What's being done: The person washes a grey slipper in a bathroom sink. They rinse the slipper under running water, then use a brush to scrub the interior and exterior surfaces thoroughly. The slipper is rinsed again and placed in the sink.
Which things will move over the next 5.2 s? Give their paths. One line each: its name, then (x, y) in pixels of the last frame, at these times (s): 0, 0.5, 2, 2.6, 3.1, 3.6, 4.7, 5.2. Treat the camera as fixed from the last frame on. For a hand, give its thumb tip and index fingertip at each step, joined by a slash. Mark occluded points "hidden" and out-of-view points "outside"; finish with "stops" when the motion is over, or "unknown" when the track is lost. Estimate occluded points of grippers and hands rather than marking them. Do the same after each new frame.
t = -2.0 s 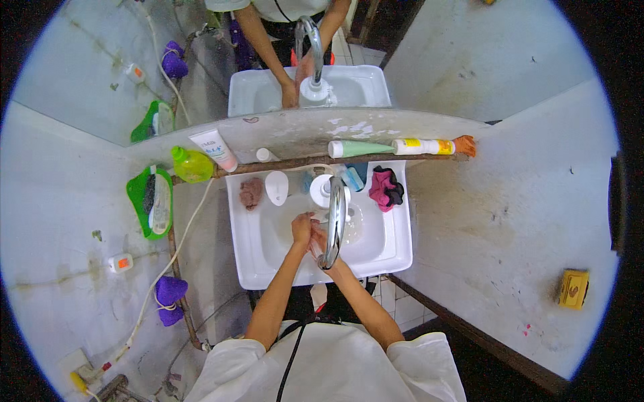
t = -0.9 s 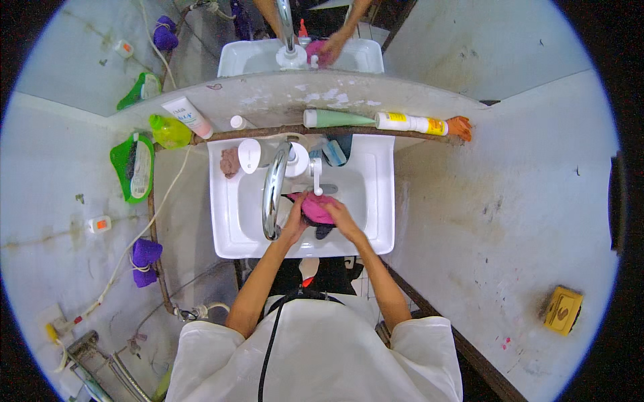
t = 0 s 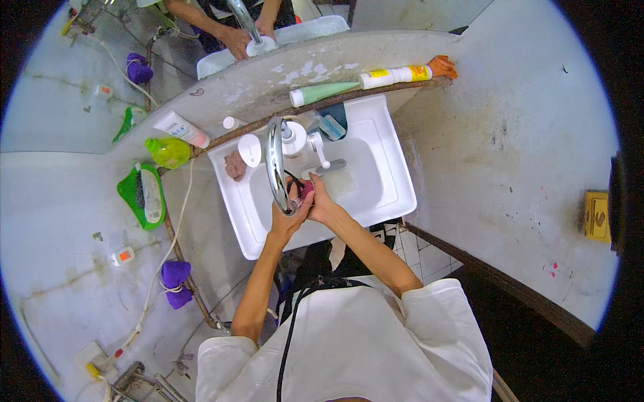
pink and black cloth: (305, 189) (295, 198) (309, 194) (310, 187) (308, 186) (353, 190) (361, 126) (361, 124)
left hand: (312, 194)/(304, 183) (260, 182)/(272, 176) (312, 184)/(306, 171) (306, 180)/(306, 185) (310, 188)/(306, 191) (348, 184)/(341, 173) (322, 220)/(323, 217) (325, 220)/(325, 214)
right hand: (309, 176)/(293, 181) (299, 181)/(290, 187) (309, 177)/(294, 180) (303, 180)/(290, 186) (290, 208)/(284, 208) (349, 169)/(341, 178) (354, 131)/(357, 127) (359, 139)/(357, 120)

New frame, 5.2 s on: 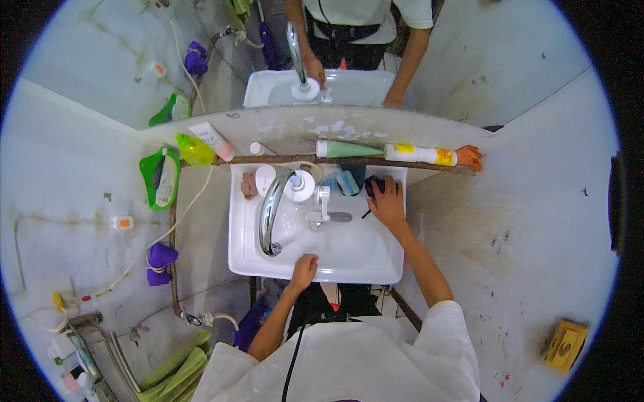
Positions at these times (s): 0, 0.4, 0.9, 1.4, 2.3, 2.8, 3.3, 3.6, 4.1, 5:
left hand: (314, 262)/(316, 257) (269, 240)/(277, 237) (241, 232)/(251, 218) (272, 252)/(274, 239) (298, 270)/(294, 259) (298, 267)/(295, 258) (296, 254)/(288, 252) (293, 264)/(290, 252) (278, 298)/(276, 296) (278, 276)/(282, 275)
right hand: (371, 200)/(375, 182) (350, 236)/(351, 227) (353, 242)/(352, 238) (348, 252)/(349, 246) (348, 281)/(348, 261) (363, 277)/(348, 261) (360, 267)/(347, 247) (341, 263)/(350, 241) (341, 256)/(351, 247) (387, 264)/(393, 252)

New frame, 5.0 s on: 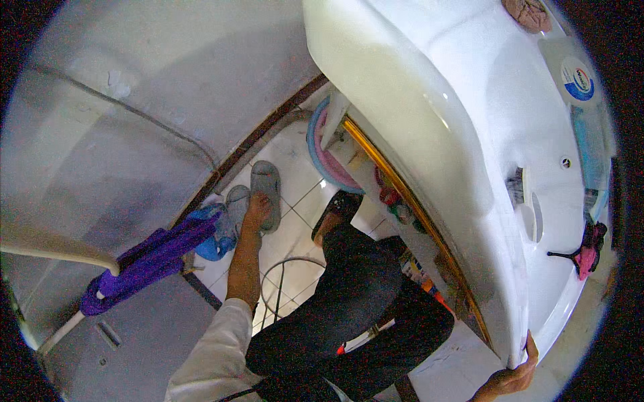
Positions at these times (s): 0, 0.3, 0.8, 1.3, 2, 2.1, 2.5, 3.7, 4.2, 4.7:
grey slipper: (266, 193) (267, 193) (278, 190) (282, 250) (542, 371) (549, 371) (555, 320) (570, 270) (540, 145) (509, 188)
left hand: (260, 198)/(265, 200) (257, 193)/(263, 194) (258, 209)/(272, 195) (222, 350)/(246, 286) unknown
right hand: (529, 352)/(532, 335) (532, 356)/(528, 333) (528, 341)/(524, 327) (526, 333)/(516, 330) (507, 323)/(509, 326) (503, 324)/(513, 322) (485, 339)/(523, 313) (539, 382)/(564, 329) (546, 288)/(535, 240) (548, 261)/(523, 249)

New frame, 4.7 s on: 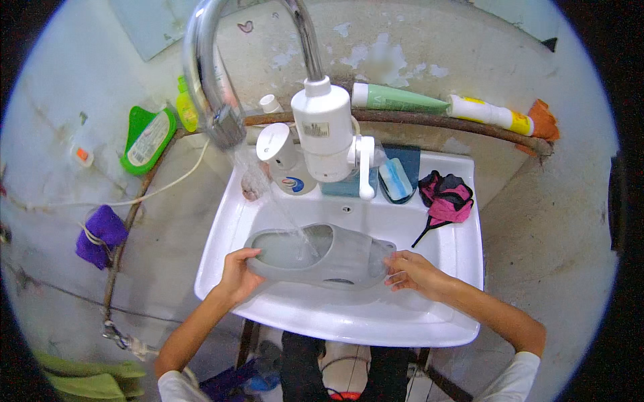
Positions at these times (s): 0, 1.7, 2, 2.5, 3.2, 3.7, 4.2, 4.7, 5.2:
grey slipper: (320, 256) (380, 266) (388, 266) (376, 257) (298, 240) (273, 232) (258, 248) (295, 250) (336, 272)
left hand: (257, 250)/(268, 244) (337, 262)/(326, 249) (331, 238)/(324, 244) (334, 229)/(338, 237) (293, 235)/(284, 244) (259, 230)/(271, 244) (239, 248)/(258, 257) (267, 238)/(299, 264) (299, 258)/(332, 297)
right hand: (384, 257)/(386, 260) (437, 270)/(439, 267) (448, 285)/(452, 280) (423, 275)/(427, 274) (298, 245)/(327, 242) (329, 229)/(318, 233) (309, 230)/(318, 233) (335, 284)/(345, 246) (387, 297)/(395, 272)

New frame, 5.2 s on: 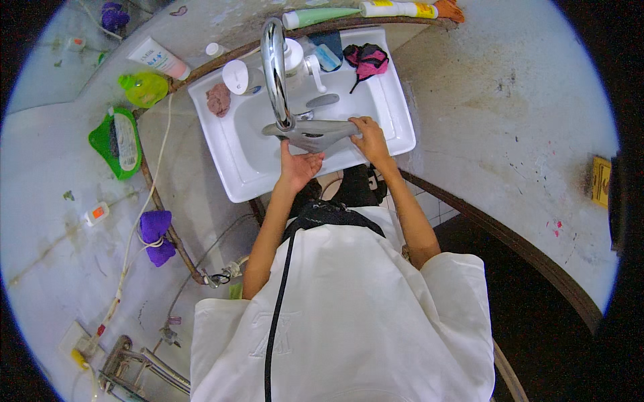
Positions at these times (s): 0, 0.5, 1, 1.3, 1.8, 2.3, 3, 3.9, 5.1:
grey slipper: (312, 134) (310, 132) (263, 138) (276, 125) (311, 134) (296, 153) (276, 173) (264, 169) (277, 188)
white scrubbing brush: (318, 102) (318, 102) (318, 102) (318, 102) (318, 102) (318, 102) (319, 113) (306, 135) (321, 155)
left hand: (283, 137)/(317, 150) (273, 136)/(313, 145) (231, 154)/(267, 154) (234, 148)/(250, 146) (265, 155)/(273, 156) (310, 146)/(287, 136) (270, 177)/(265, 164) (286, 141)/(281, 142) (305, 149)/(295, 152)
right hand: (353, 136)/(352, 118) (356, 131)/(356, 110) (312, 129)/(309, 109) (316, 125)/(316, 117) (339, 125)/(343, 119) (326, 140)/(342, 154) (327, 126)/(332, 119) (307, 141)/(305, 146) (305, 123)/(299, 117)

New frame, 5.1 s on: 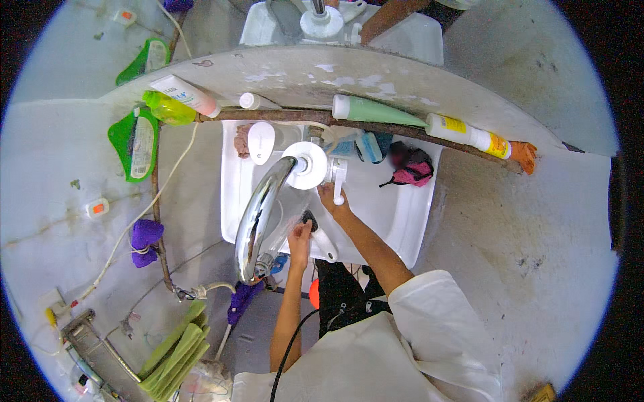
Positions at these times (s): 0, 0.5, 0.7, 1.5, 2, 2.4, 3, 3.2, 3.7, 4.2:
grey slipper: (274, 233) (266, 221) (272, 211) stops
white scrubbing brush: (321, 236) (330, 218) (328, 215) (309, 215) (309, 208) (335, 217) (327, 212) stops
left hand: (310, 222)/(301, 217) (314, 205)/(311, 195) (315, 200)/(316, 192) (304, 215)/(305, 192) (303, 207)/(300, 193) (305, 201)/(304, 190) (263, 190)/(261, 173) (216, 184)/(222, 168) (160, 202)/(180, 174) (163, 218)/(181, 189)
right hand: (328, 185)/(326, 176) (330, 201)/(325, 202) (325, 218)/(331, 201) (310, 221)/(310, 195) (311, 216)/(308, 197) (346, 212)/(343, 199) (374, 199)/(378, 191) (383, 204)/(389, 187) (400, 221)/(404, 202) (395, 243)/(399, 232)

